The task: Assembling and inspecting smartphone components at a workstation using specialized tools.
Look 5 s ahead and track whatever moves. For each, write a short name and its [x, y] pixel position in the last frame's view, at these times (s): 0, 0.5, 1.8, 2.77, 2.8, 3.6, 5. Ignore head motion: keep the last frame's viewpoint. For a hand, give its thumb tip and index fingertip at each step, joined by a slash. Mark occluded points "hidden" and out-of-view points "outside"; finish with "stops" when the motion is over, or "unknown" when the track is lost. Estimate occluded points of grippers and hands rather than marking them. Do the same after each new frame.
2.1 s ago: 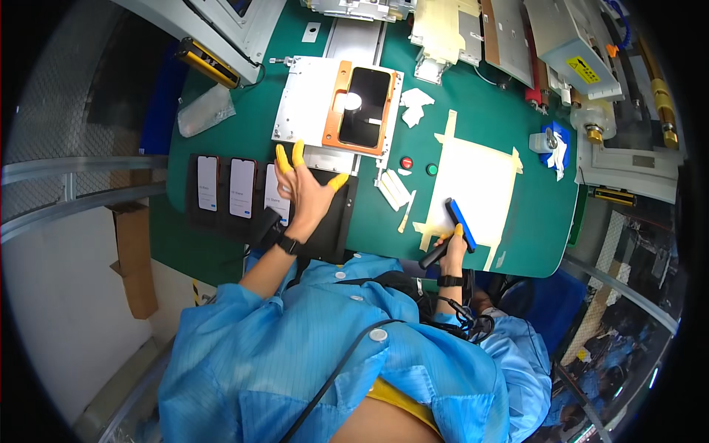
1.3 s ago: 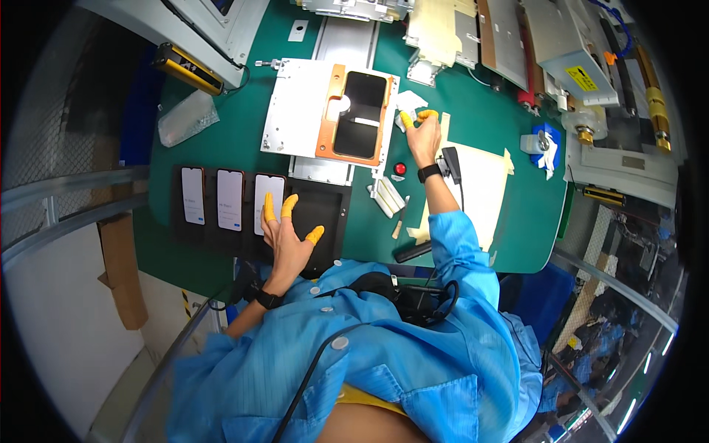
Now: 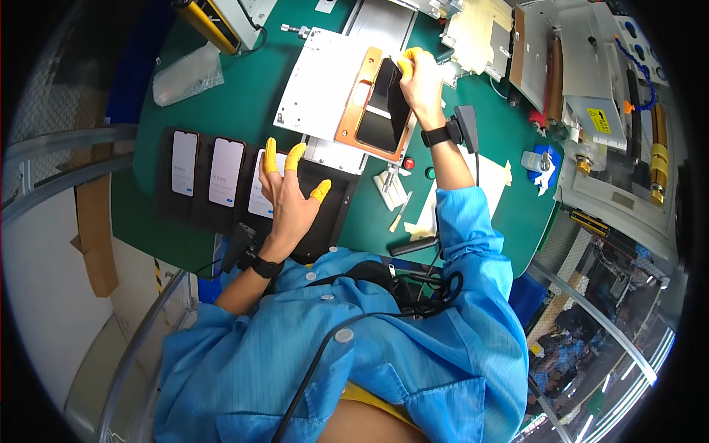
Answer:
white cleaning wipe: [400, 60] [387, 61] [399, 98] [375, 88] [379, 80] [366, 119] hidden
orange-edged smartphone: [384, 105] [384, 105] [384, 105] [384, 105] [384, 105] [384, 105] [405, 169]
left hand: [321, 186]/[304, 149] [322, 183]/[302, 146] [347, 143]/[318, 103] [355, 151]/[326, 107] [355, 152]/[326, 108] [326, 129]/[319, 110] [367, 195]/[369, 158]
right hand: [404, 62]/[407, 59] [390, 64]/[394, 57] [405, 109]/[406, 99] [384, 109]/[381, 94] [389, 98]/[386, 82] [378, 142]/[373, 125] [438, 199]/[421, 182]

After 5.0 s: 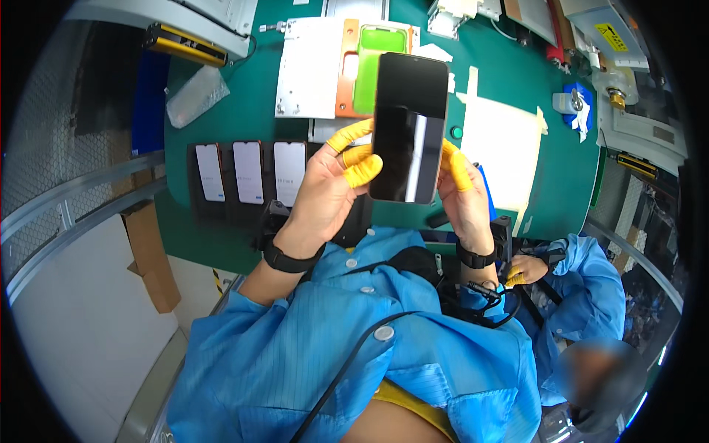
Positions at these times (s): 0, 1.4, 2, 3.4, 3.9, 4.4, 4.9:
blue dust roller with black handle: [483, 193] [483, 193] [483, 193] [421, 37] [402, 40] [475, 154] [494, 164]
orange-edged smartphone: [409, 128] [387, 169] [384, 69] stops
left hand: [370, 163]/[367, 126] [358, 200]/[358, 167] [343, 171]/[337, 145] [333, 207]/[314, 179] [309, 198]/[288, 176] [316, 194]/[296, 171] [303, 199]/[282, 182]
right hand: [458, 156]/[436, 141] [418, 192]/[411, 172] [399, 87]/[411, 71] [419, 20]/[418, 40] [408, 32]/[410, 52] [481, 144]/[472, 157] [496, 154]/[487, 161]

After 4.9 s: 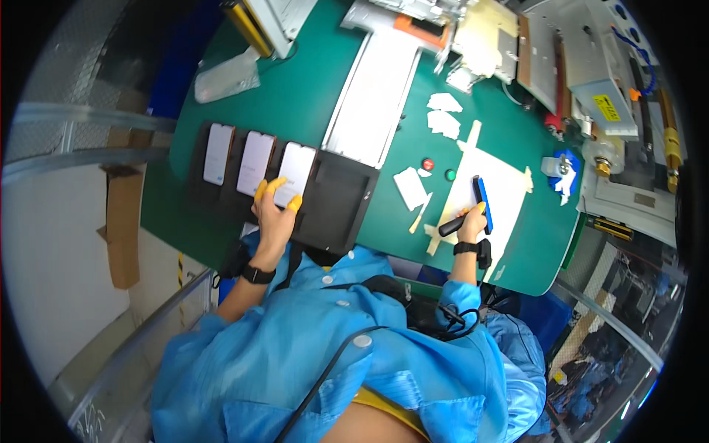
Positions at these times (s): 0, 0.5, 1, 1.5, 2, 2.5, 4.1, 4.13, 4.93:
blue dust roller with black handle: [477, 209] [454, 219] [454, 219] [454, 219] [454, 219] [454, 219] [481, 205] [481, 209] [464, 223]
orange-edged smartphone: [425, 22] [425, 22] [425, 22] [425, 22] [400, 92] [342, 108] [332, 209] [336, 208] [338, 201]
orange-edged smartphone: [294, 176] [294, 176] [299, 175] [355, 192] [429, 144] [404, 102] [405, 103] [405, 103] [399, 96]
left hand: [299, 200]/[283, 180] [245, 168]/[236, 154] [248, 162]/[242, 148] [318, 133]/[317, 118] [391, 105]/[377, 94] [329, 112]/[338, 96] [325, 215]/[325, 198] [327, 212]/[327, 194] [420, 110]/[394, 67]
right hand: [481, 202]/[471, 207] [340, 209]/[340, 200] [315, 184]/[321, 175] [378, 200]/[385, 181] [448, 158]/[455, 145] [417, 122]/[428, 112] [487, 205]/[479, 206] [485, 209]/[478, 209] [457, 221]/[451, 223]

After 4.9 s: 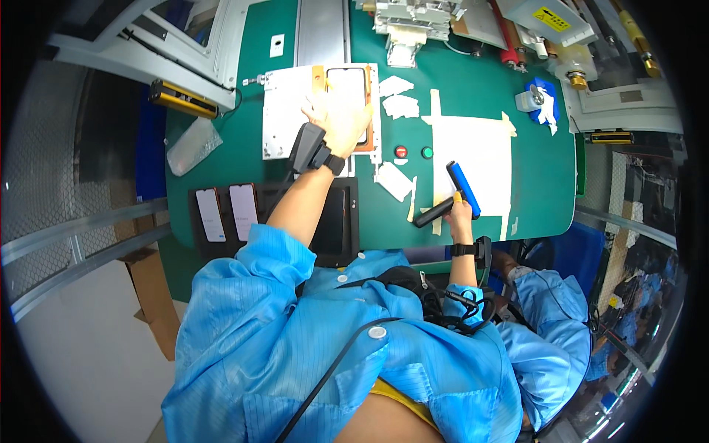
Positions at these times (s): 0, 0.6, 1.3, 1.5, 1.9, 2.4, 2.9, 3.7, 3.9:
blue dust roller with black handle: [460, 194] [456, 194] [464, 192] [470, 184] [429, 126] [384, 170] [478, 172] [456, 195] [456, 195]
orange-edged smartphone: [347, 102] [331, 105] [354, 107] [352, 103] [304, 107] stops
left hand: [370, 107]/[329, 79] [346, 104]/[314, 72] [361, 113]/[328, 79] [360, 117]/[326, 89] [296, 209]/[277, 186] [283, 227]/[268, 214] [264, 235]/[250, 224] [230, 233]/[216, 223] [223, 234]/[210, 224]
right hand: [454, 194]/[449, 198] [452, 193]/[447, 198] [462, 186]/[458, 191] [463, 183]/[463, 188] [429, 130]/[428, 136] [387, 169]/[393, 170] [472, 168]/[470, 176] [278, 219]/[281, 214] [263, 218]/[273, 214]

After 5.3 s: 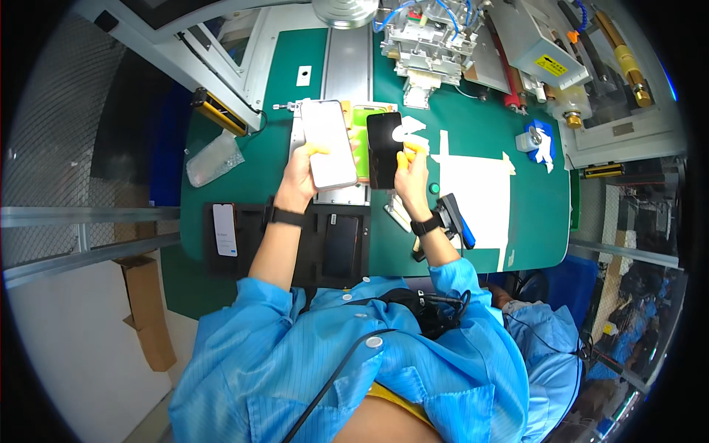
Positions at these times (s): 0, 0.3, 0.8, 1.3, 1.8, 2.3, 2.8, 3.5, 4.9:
blue dust roller with black handle: [463, 233] [463, 233] [463, 233] [423, 132] [386, 148] [404, 201] [476, 203] [455, 223] [456, 230]
orange-edged smartphone: [329, 144] [284, 171] [293, 184] [282, 216] [273, 240] [289, 247] [298, 245] stops
orange-edged smartphone: [385, 150] [369, 140] stops
orange-edged smartphone: [225, 229] [225, 229] [225, 229] [225, 229] [225, 229] [225, 229] [225, 229] [225, 229] [264, 219]
left hand: [331, 148]/[346, 131] [295, 173]/[306, 152] [289, 179]/[315, 163] [263, 204]/[311, 189] [257, 233]/[290, 220] [279, 233]/[293, 233] [293, 233]/[289, 227] [300, 238]/[278, 225] [245, 231]/[245, 219]
right hand: [401, 156]/[410, 145] [390, 149]/[400, 136] [459, 242]/[460, 244] [428, 127]/[425, 137] [392, 147]/[394, 159] [410, 202]/[412, 209] [469, 202]/[466, 208] [448, 221]/[448, 225] [295, 215]/[291, 196]

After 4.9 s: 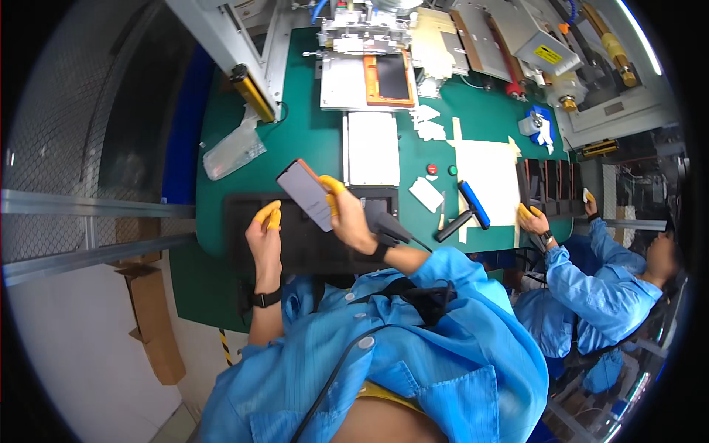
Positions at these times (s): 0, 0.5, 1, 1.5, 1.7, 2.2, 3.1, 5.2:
orange-edged smartphone: [391, 76] [391, 76] [349, 141] [329, 197] [224, 248] [244, 238] [277, 189] [331, 194]
orange-edged smartphone: [308, 195] [437, 172] [408, 122] [402, 123] stops
left hand: [276, 216]/[276, 205] [387, 127]/[368, 124] [348, 148]/[344, 134] [333, 205]/[331, 184] [223, 242]/[231, 228] [225, 235]/[234, 217] [258, 180]/[278, 166] [308, 197]/[307, 175]
right hand: [331, 197]/[328, 177] [448, 182]/[455, 169] [414, 136]/[417, 124] [443, 172]/[443, 159] [438, 189]/[437, 180] [412, 198]/[409, 187] [453, 224]/[451, 223] [462, 197]/[458, 203]

